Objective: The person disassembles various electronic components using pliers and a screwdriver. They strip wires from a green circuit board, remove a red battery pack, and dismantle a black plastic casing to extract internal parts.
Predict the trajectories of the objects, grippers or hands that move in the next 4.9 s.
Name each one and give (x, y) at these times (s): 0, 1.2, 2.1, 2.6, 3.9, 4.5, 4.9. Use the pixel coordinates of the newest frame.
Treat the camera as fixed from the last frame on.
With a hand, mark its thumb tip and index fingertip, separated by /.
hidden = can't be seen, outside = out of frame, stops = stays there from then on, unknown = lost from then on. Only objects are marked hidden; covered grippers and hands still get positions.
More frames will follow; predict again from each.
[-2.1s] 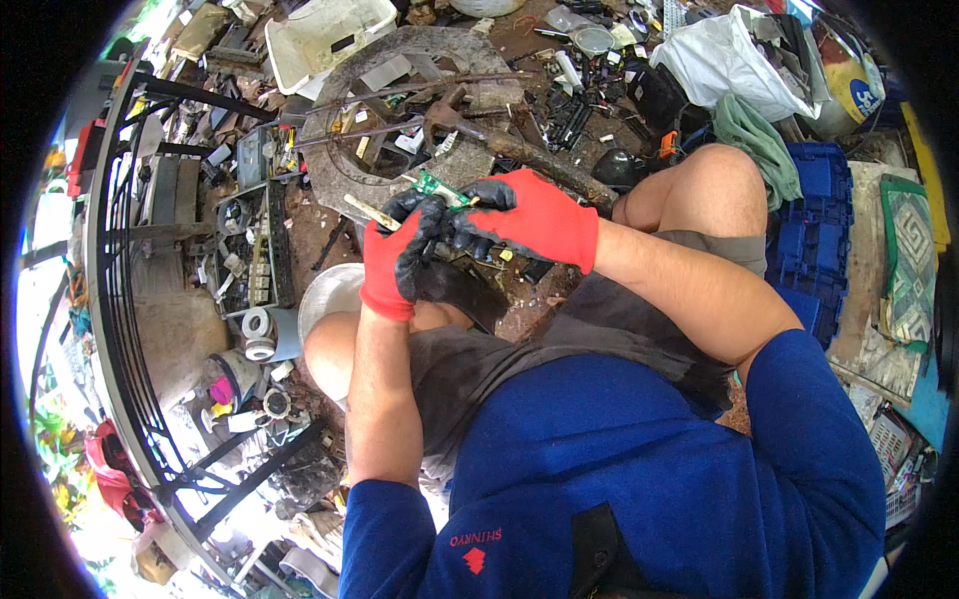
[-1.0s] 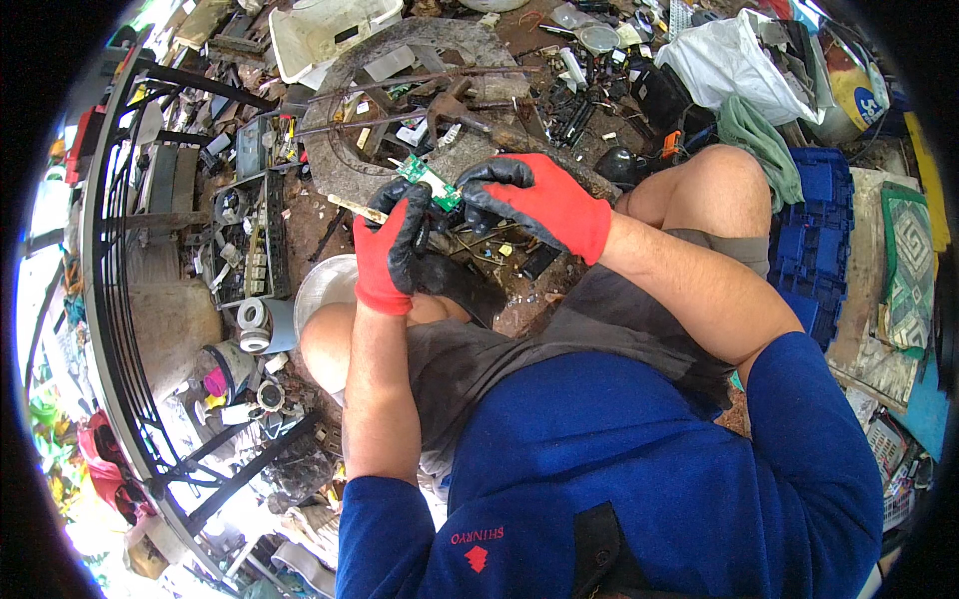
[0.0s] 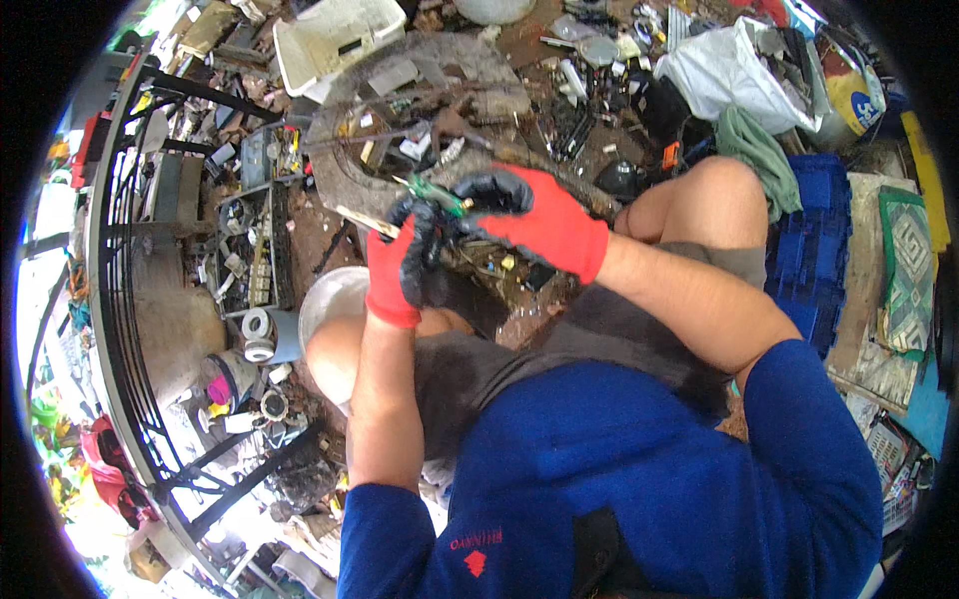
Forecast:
thin white plastic strip: (370, 223) (382, 201) (444, 177) (437, 187) (445, 192) stops
left hand: (419, 208)/(431, 209) (430, 215)/(437, 196) (424, 207)/(428, 180) (410, 209)/(402, 181) (411, 214)/(399, 190) stops
right hand: (478, 224)/(461, 198) (519, 142)/(496, 115) (492, 151)/(464, 130) (500, 185)/(473, 174) (500, 200)/(478, 191) (502, 202)/(482, 197) (497, 205)/(485, 202)

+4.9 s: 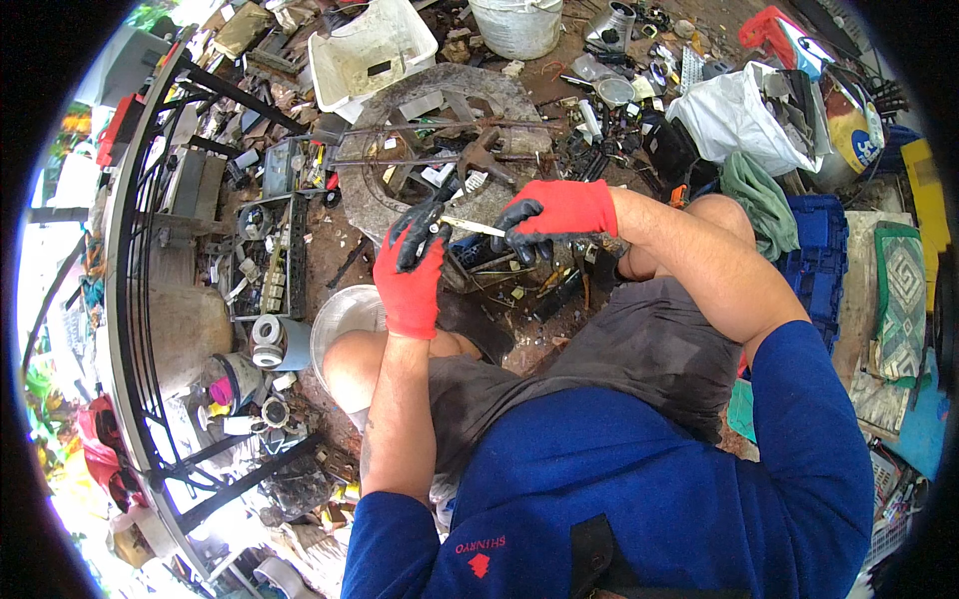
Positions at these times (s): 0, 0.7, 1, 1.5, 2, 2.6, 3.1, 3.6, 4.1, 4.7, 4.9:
thin white plastic strip: (472, 226) (467, 212) (476, 200) (488, 200) (483, 189) (464, 199) (487, 203) (495, 208) (473, 216) outside hidden
left hand: (438, 240)/(425, 216) (426, 234)/(415, 219) (445, 248)/(449, 238) (464, 257)/(463, 245) (456, 236)/(475, 243) (449, 231)/(456, 225) (479, 252)/(493, 252) (485, 259)/(496, 249) (445, 224)/(458, 223) (454, 208)/(466, 205) (465, 206)/(471, 194)
right hand: (517, 240)/(505, 237) (517, 223)/(503, 212) (518, 187)/(501, 163) (518, 179)/(499, 159) (522, 176)/(505, 158) (499, 202)/(477, 177) (494, 163)/(487, 163) (502, 190)/(491, 179) (509, 233)/(486, 205) (439, 24)/outside (305, 254)/(291, 214)

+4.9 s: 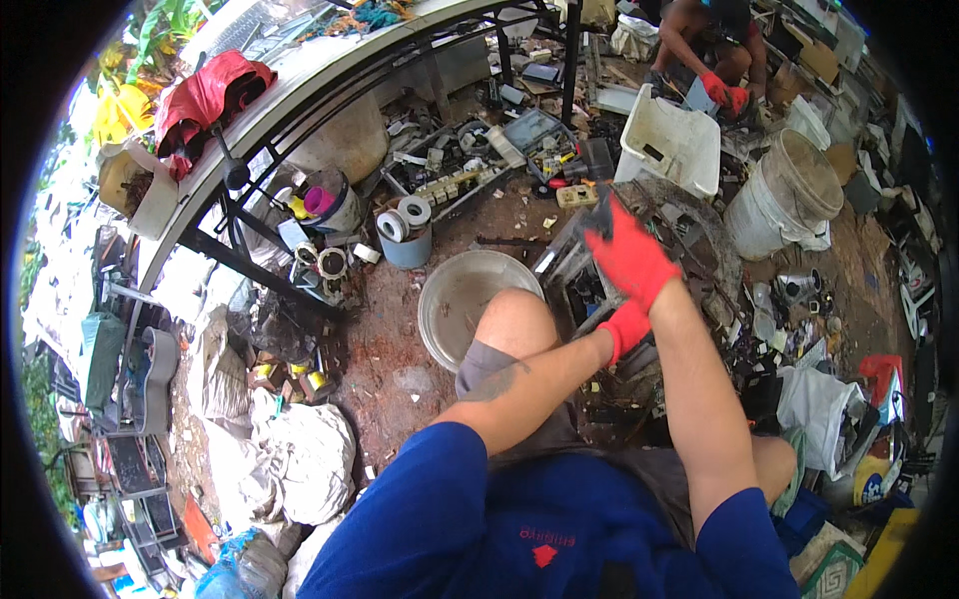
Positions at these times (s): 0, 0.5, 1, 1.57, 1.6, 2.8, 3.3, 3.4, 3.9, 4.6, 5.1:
red circuit board in black casing: hidden hidden hidden hidden hidden (736, 371) (748, 360) (762, 345) (799, 338) (754, 356) (722, 359)
left hand: (668, 310)/(671, 306) (661, 345)/(668, 332) (650, 304)/(657, 276) (631, 314)/(632, 284) (633, 314)/(634, 284) (623, 321)/(639, 291) (622, 323)/(634, 291) (623, 323)/(632, 290) (642, 316)/(639, 287) (717, 353)/(734, 306) (698, 357)/(703, 322)
right hand: (601, 229)/(613, 197) (728, 354)/(726, 332) (857, 400)/(860, 384) (764, 420)/(763, 412) (756, 422)/(756, 414) (738, 383)/(736, 384) (760, 356)/(760, 354) (775, 350)/(771, 346) (819, 363)/(816, 348) (790, 385)/(786, 359) (730, 399)/(760, 361)

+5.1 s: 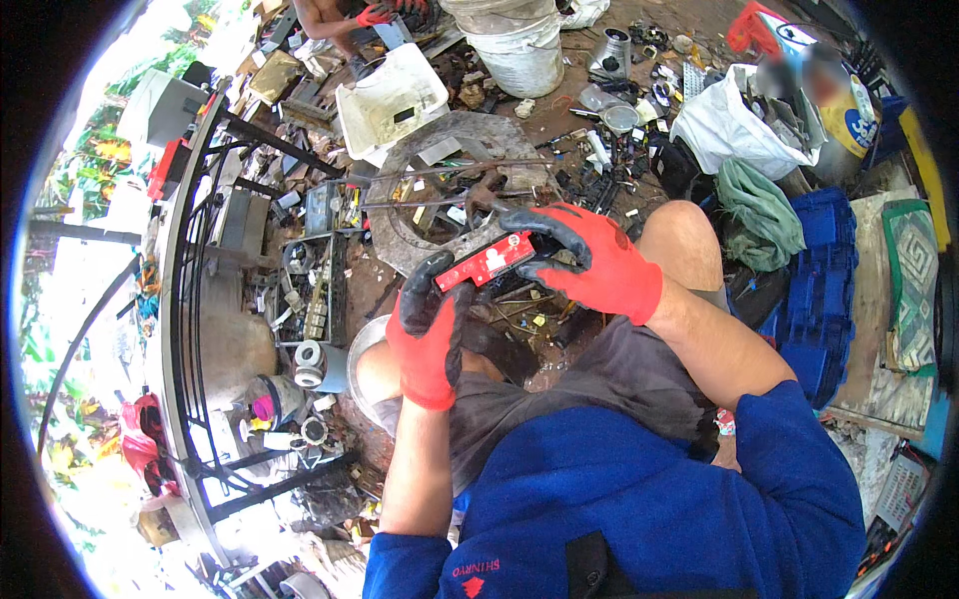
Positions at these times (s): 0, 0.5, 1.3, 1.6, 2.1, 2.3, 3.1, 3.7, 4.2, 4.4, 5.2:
red circuit board in black casing: (484, 262) (490, 262) (499, 270) (489, 294) (465, 315) (459, 298) (494, 316) (486, 299) stops
yellow and black screwdriver: hidden hidden hidden hidden (696, 266) (696, 266) (696, 266) (754, 246) (599, 327) (592, 333) (594, 334)
left hand: (461, 289)/(437, 258) (467, 296)/(443, 257) (467, 305)/(441, 270) (480, 318)/(468, 278) (471, 310)/(475, 297) (465, 297)/(460, 271) (505, 315)/(495, 277) (492, 285)/(494, 258) (494, 292)/(477, 259) (496, 293)/(476, 260) (500, 308)/(476, 269)
right hand: (541, 276)/(523, 214) (543, 280)/(522, 239) (543, 285)/(522, 223) (520, 306)/(495, 253) (783, 210)/(777, 191) (765, 264)/(770, 255) (693, 293)/(699, 285) (768, 295)/(759, 264) (647, 373)/(628, 323) (630, 374)/(614, 324) (634, 357)/(618, 326)

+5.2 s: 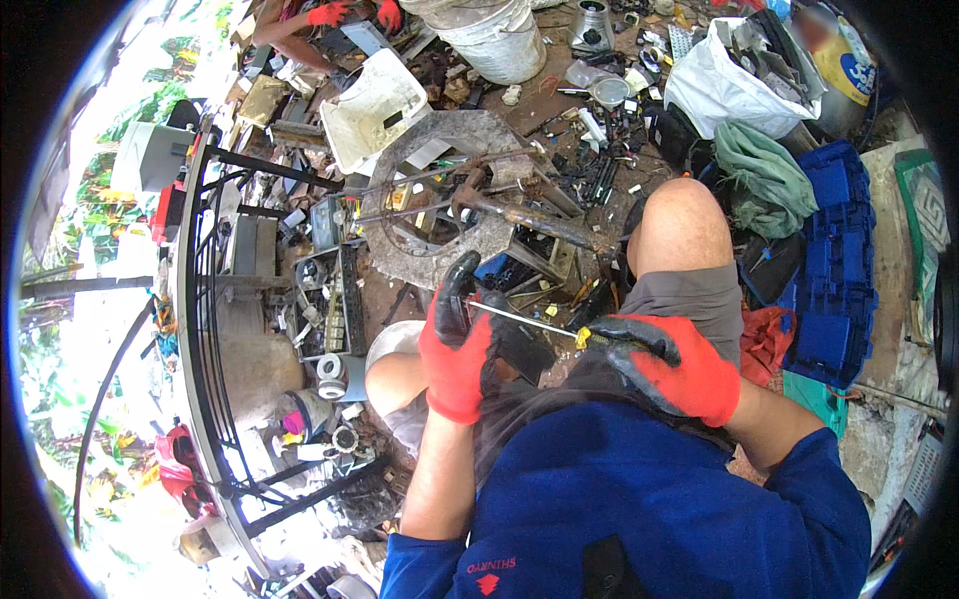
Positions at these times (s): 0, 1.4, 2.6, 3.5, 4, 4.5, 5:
red circuit board in black casing: (472, 304) (465, 305) (450, 302) (462, 301) (476, 297) (468, 322) (451, 323)
yellow and black screwdriver: (580, 337) (563, 308) (538, 292) (537, 286) (537, 288) (535, 275) (549, 256)
left hand: (487, 315)/(461, 277) (484, 307)/(449, 270) (468, 305)/(437, 275) (478, 309)/(450, 277) (488, 311)/(457, 275) (449, 294)/(466, 273) (415, 293)/(444, 264)
right hand: (627, 357)/(608, 324) (586, 330)/(579, 298) (551, 305)/(537, 267) (547, 296)/(536, 275) (546, 293)/(535, 262) (539, 285)/(526, 261) (544, 276)/(526, 234)

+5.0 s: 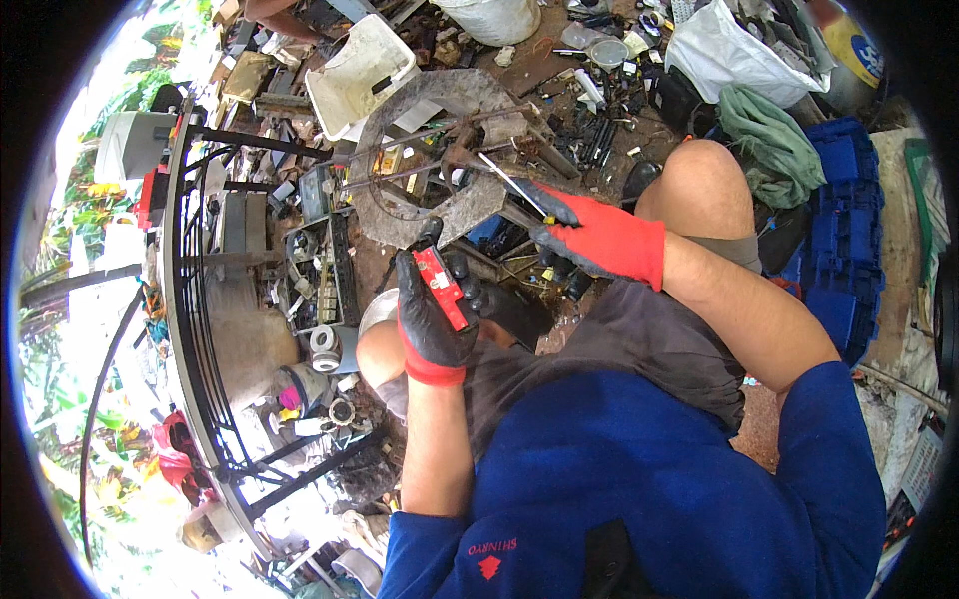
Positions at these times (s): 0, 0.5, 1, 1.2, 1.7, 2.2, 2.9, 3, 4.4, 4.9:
red circuit board in black casing: (442, 289) (414, 287) (411, 284) (412, 283) (418, 285) (436, 283) (432, 284) (432, 283) (437, 279) (442, 279)
yellow and black screwdriver: (545, 217) (524, 280) (524, 302) (525, 304) (528, 304) (538, 307) (525, 303) (529, 302) (531, 291) (535, 290)
left hand: (402, 259)/(433, 227) (374, 260)/(397, 228) (373, 262)/(393, 229) (371, 262)/(393, 227) (380, 260)/(399, 228) (401, 262)/(415, 226) (400, 264)/(411, 235) (400, 264)/(411, 235) (403, 259)/(417, 233) (436, 264)/(424, 235)
right hand: (540, 237)/(520, 194) (556, 295)/(518, 267) (551, 315)/(519, 291) (551, 316)/(518, 291) (554, 316)/(520, 295) (585, 339)/(555, 328) (542, 318)/(535, 291) (543, 316)/(539, 287) (545, 309)/(542, 280) (550, 299)/(537, 262)

